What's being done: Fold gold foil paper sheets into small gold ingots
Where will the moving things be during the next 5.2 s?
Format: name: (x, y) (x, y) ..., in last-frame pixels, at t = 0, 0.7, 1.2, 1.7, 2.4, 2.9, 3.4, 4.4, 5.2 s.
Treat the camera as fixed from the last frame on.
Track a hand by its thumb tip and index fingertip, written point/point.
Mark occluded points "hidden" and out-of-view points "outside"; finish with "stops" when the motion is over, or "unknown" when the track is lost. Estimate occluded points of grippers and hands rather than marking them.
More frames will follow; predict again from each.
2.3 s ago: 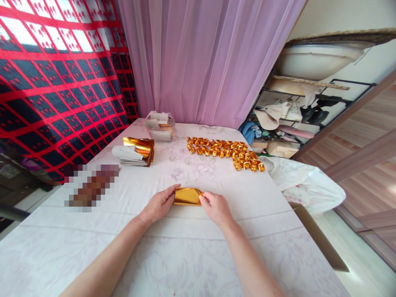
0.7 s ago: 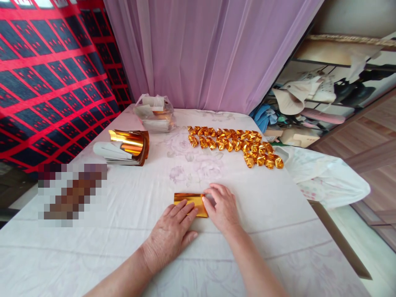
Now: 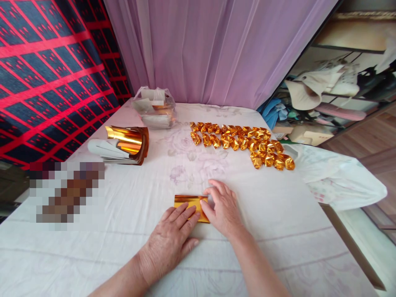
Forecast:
left hand: (197, 240)/(201, 215) (197, 239)/(201, 215) (175, 203)/(173, 193) (173, 202)/(172, 204) (173, 202)/(172, 205) (172, 202)/(171, 205) (172, 200)/(171, 204) (176, 200)/(178, 201) (178, 202)/(179, 203)
right hand: (205, 200)/(204, 196) (206, 200)/(204, 196) (206, 200)/(206, 195) (205, 202)/(204, 196) (206, 201)/(204, 197) (205, 200)/(202, 203) stops

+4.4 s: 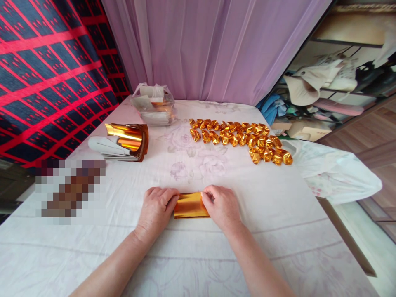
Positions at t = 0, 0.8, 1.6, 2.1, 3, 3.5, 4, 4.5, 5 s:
left hand: (177, 195)/(178, 196) (178, 197)/(180, 198) (176, 197)/(182, 196) (177, 201)/(182, 195) (180, 212)/(182, 196) (181, 218)/(182, 196) (179, 220)/(183, 197) stops
right hand: (205, 192)/(204, 197) (204, 193)/(205, 198) (206, 194)/(197, 198) (200, 203)/(198, 198) (200, 214)/(199, 200) (204, 216)/(198, 200) (212, 215)/(198, 200) (202, 211)/(199, 200) (197, 216)/(198, 199)

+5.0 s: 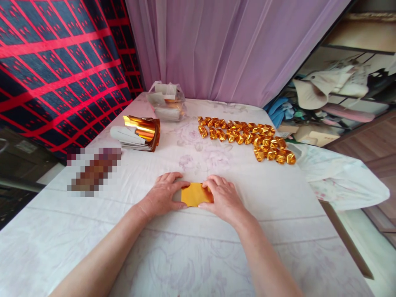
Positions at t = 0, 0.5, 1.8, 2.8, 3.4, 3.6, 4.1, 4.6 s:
gold foil paper sheet: (197, 195) (196, 194) (196, 194) (200, 192) (202, 194) (200, 193) (200, 193) (204, 180)
left hand: (184, 205)/(189, 185) (182, 205)/(188, 185) (185, 203)/(189, 185) (185, 199)/(193, 182) (204, 226)/(207, 208) (209, 234)/(206, 207) (192, 228)/(192, 204) (197, 211)/(194, 190)
right hand: (201, 203)/(203, 188) (215, 204)/(203, 188) (213, 204)/(202, 187) (201, 222)/(201, 202) (210, 222)/(209, 203) (210, 222)/(209, 203) (210, 222)/(209, 204) (213, 204)/(213, 190)

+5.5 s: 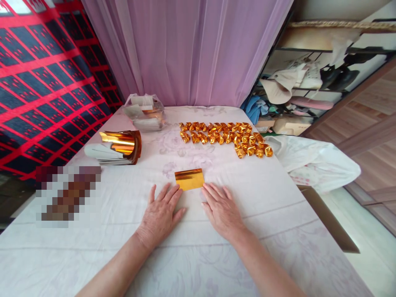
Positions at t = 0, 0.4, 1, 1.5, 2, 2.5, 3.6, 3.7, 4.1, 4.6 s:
gold foil paper sheet: (189, 179) (190, 180) (190, 180) (189, 180) (190, 181) (190, 181) (189, 185) (189, 185) (189, 185) (190, 188)
left hand: (184, 207)/(183, 191) (193, 203)/(193, 187) (188, 203)/(187, 189) (185, 205)/(183, 190) (185, 205)/(185, 192) (185, 206)/(183, 191) (178, 195)/(179, 190) (178, 194)/(179, 191) (177, 193)/(179, 193) (179, 195)/(177, 198)
right hand: (204, 202)/(200, 190) (203, 201)/(199, 189) (202, 201)/(199, 190) (203, 199)/(199, 190) (192, 203)/(191, 188) (203, 198)/(201, 190) (206, 197)/(200, 194) (206, 197)/(200, 193) (205, 197)/(200, 190) (205, 193)/(203, 195)

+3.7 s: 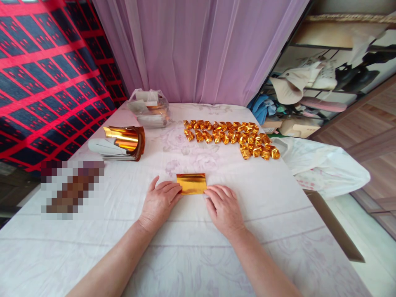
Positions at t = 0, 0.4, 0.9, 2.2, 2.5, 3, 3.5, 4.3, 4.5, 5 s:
left hand: (181, 193)/(182, 189) (180, 192)/(181, 191) (181, 193)/(180, 196) (200, 219)/(200, 199) (200, 220)/(200, 200) (200, 219)/(198, 200) (200, 219)/(199, 200) (200, 219)/(198, 200) (200, 219)/(199, 199) (200, 218)/(201, 196)

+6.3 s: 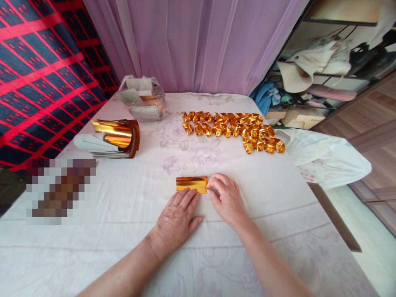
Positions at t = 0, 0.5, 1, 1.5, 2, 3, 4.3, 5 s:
left hand: (201, 217)/(201, 195) (201, 217)/(200, 195) (201, 216)/(201, 194) (193, 213)/(193, 196) (192, 213)/(191, 195) (180, 210)/(182, 195) stops
right hand: (211, 189)/(208, 188) (211, 189)/(204, 188) (205, 190)/(202, 190) (203, 190)/(201, 189) (198, 190)/(198, 189) (188, 190)/(194, 190) (210, 189)/(208, 189) (199, 189)/(196, 190)

